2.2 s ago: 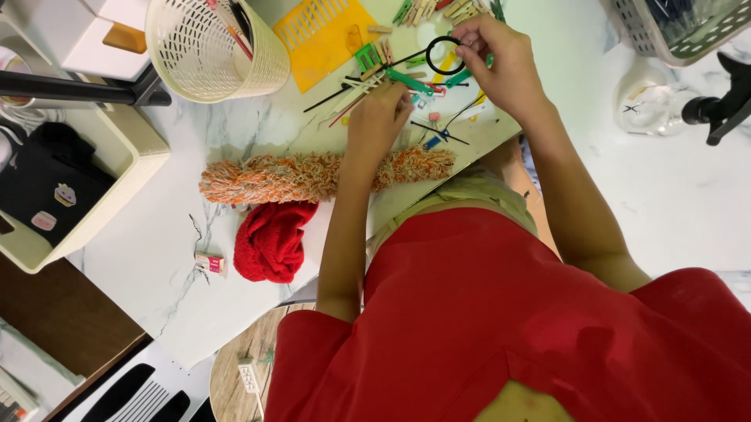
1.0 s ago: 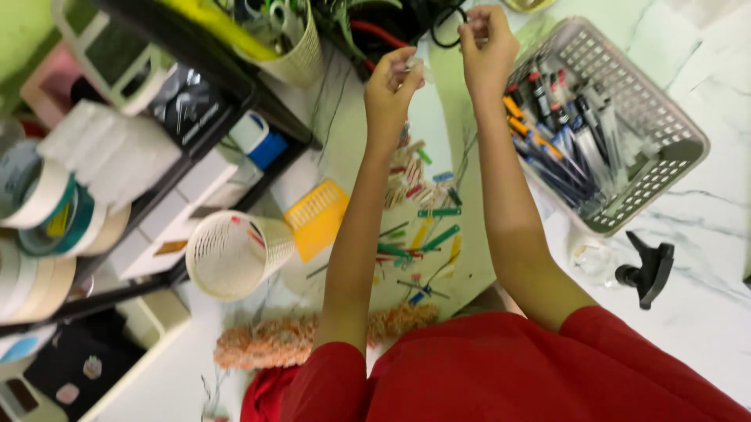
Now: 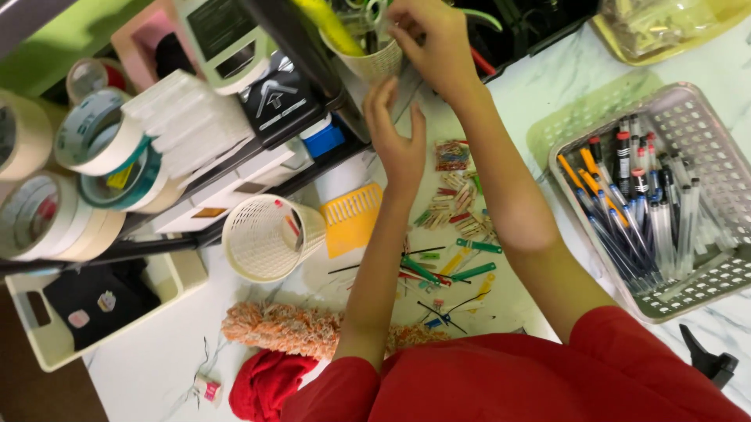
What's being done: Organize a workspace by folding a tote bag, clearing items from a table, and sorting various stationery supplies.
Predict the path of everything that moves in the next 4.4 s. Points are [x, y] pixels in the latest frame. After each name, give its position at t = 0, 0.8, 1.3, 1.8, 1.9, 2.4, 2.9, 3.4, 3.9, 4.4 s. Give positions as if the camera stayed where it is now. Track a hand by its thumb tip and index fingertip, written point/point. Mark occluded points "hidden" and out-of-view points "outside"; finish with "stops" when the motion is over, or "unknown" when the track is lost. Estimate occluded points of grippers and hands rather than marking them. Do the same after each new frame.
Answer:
bunch of pale flat strips: hidden hidden hidden [383, 247] [383, 248] [382, 254] [406, 227] [444, 177] hidden hidden
left hand: [412, 101]/[399, 79] [404, 227]/[401, 210] [389, 241]/[383, 220] [377, 258]/[375, 235] [379, 257]/[376, 235] [381, 258]/[379, 236] [398, 235]/[392, 222] [442, 187]/[434, 171] [417, 156]/[417, 143] [417, 159]/[418, 149]
right hand: [392, 29]/[396, 14] [422, 224]/[414, 211] [421, 232]/[411, 219] [406, 233]/[396, 226] [408, 230]/[400, 225] [398, 262]/[386, 245] [428, 233]/[426, 224] [442, 188]/[441, 175] unknown

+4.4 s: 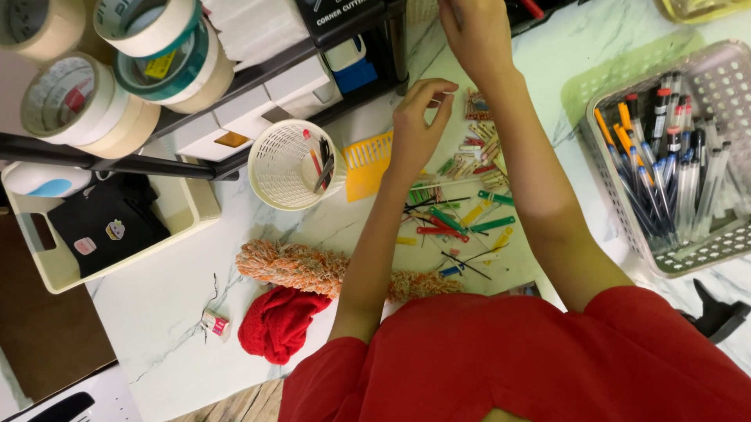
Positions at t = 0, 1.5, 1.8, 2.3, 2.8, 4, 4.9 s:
green paper fastener strip: [448, 222] [488, 177] [464, 178] [428, 180] [432, 161] [447, 157] [452, 160]
thin white plastic tie: hidden [458, 214] [456, 202] [447, 190] [441, 171] [460, 162] [446, 166]
left hand: [450, 99]/[453, 87] [473, 178]/[473, 162] [447, 173]/[448, 160] [405, 167]/[401, 150] [406, 162]/[410, 152] [455, 179]/[450, 170] [437, 168]/[433, 167]

